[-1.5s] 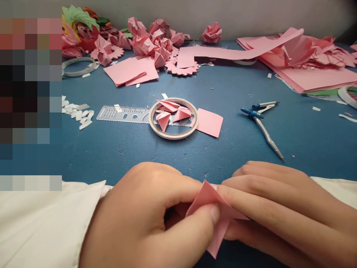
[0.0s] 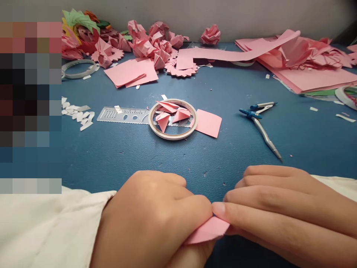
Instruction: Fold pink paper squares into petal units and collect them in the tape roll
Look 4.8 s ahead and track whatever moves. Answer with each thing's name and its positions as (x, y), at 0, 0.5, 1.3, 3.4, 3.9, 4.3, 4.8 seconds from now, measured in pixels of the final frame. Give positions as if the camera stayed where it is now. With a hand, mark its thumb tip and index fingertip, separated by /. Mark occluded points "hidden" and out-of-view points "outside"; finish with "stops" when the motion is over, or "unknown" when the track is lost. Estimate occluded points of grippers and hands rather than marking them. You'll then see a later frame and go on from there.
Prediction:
small pink paper square: (209, 229) (208, 224) (209, 215) (213, 230) (217, 228) (218, 203) (210, 193)
left hand: (233, 207)/(204, 220) (242, 210)/(212, 216) (200, 203)/(214, 246) unknown

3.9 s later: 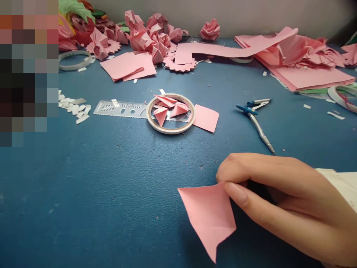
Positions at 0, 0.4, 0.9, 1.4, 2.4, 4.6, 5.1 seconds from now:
small pink paper square: (211, 214) (212, 191) (205, 182) (207, 189) (208, 210) (200, 188) (200, 185)
right hand: (217, 177)/(227, 206) (218, 165)/(222, 190) (209, 171)/(221, 192) (217, 179)/(205, 172) (228, 214)/(203, 202) (228, 179)/(212, 184) (228, 179)/(212, 188)

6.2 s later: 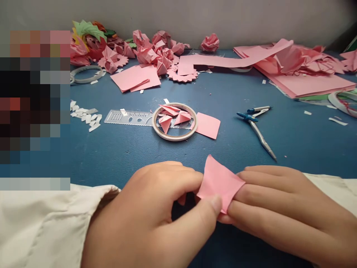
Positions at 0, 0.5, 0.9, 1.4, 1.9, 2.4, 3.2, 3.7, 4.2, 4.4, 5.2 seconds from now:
small pink paper square: (220, 185) (215, 203) (216, 209) (207, 201) (209, 212) (210, 213) (208, 213) (208, 212) (200, 207) (200, 207) (206, 210)
left hand: (207, 183)/(184, 220) (177, 195)/(187, 211) (180, 185)/(190, 199) (187, 177)/(202, 204) (201, 178)/(188, 213) (201, 182)/(186, 215) (197, 185)/(188, 218) (198, 193)/(195, 229) (205, 198)/(192, 240) (201, 199)/(189, 242) (215, 192)/(191, 241)
right hand: (225, 209)/(226, 225) (251, 198)/(207, 175) (231, 195)/(202, 174) (221, 203)/(205, 183) (223, 210)/(209, 189) (219, 201)/(208, 185) (223, 209)/(212, 196) (223, 210)/(209, 197) (221, 210)/(209, 204) (219, 224)/(210, 207) (221, 238)/(207, 201)

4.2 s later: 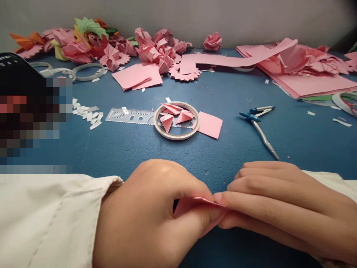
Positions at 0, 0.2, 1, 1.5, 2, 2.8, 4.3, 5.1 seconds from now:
small pink paper square: (202, 206) (202, 206) (208, 209) (211, 210) (211, 206) (212, 188) (214, 195) (214, 207)
left hand: (207, 197)/(194, 239) (203, 198)/(191, 241) (218, 191)/(193, 240) (200, 191)/(196, 237) (208, 190)/(196, 233) (211, 174)/(196, 221) (212, 189)/(242, 213) (203, 181)/(203, 219)
right hand: (223, 209)/(211, 203) (221, 223)/(212, 207) (222, 238)/(209, 200) (228, 203)/(213, 197) (220, 209)/(211, 195) (215, 188)/(211, 198) (235, 181)/(214, 169) (235, 185)/(218, 184)

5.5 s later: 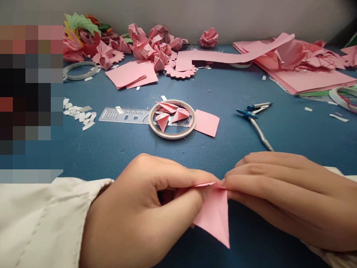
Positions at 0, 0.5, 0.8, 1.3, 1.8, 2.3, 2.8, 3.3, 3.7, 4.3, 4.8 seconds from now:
small pink paper square: (213, 208) (208, 192) (208, 194) (209, 175) (214, 168) (211, 166) (208, 167) (211, 176) (209, 179) (207, 178) (211, 190)
left hand: (196, 181)/(221, 211) (196, 176)/(217, 188) (196, 172)/(217, 194) (190, 172)/(186, 173) (177, 162)/(182, 175) (175, 163)/(178, 179) (173, 156)/(184, 166) (184, 168)/(181, 184) (188, 169)/(192, 184) (195, 162)/(202, 180) (198, 175)/(201, 196)
right hand: (229, 186)/(217, 187) (227, 183)/(227, 196) (224, 183)/(211, 182) (226, 168)/(221, 174) (227, 168)/(225, 181) (216, 178)/(209, 172) (224, 190)/(223, 174) (225, 173)/(214, 173) (220, 177)/(212, 182) (219, 172)/(207, 175) (219, 182)/(204, 184)

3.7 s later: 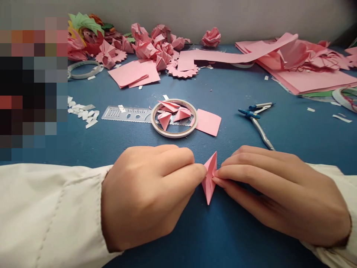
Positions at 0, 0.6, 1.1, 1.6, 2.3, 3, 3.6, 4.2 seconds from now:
small pink paper square: (210, 177) (208, 176) (212, 189) (212, 187) (212, 187) (211, 184) stops
left hand: (189, 168)/(193, 183) (197, 161)/(203, 178) (200, 173)/(202, 194) (207, 173)/(208, 193) (205, 170)/(201, 192) (223, 206)/(205, 202) (198, 208)/(193, 229) (211, 211)/(210, 219)
right hand: (221, 176)/(214, 180) (221, 170)/(208, 173) (221, 181)/(205, 183) (221, 182)/(211, 185) (219, 182)/(211, 186) (217, 185)/(210, 187) (218, 186)/(208, 187) (219, 177)/(215, 189)

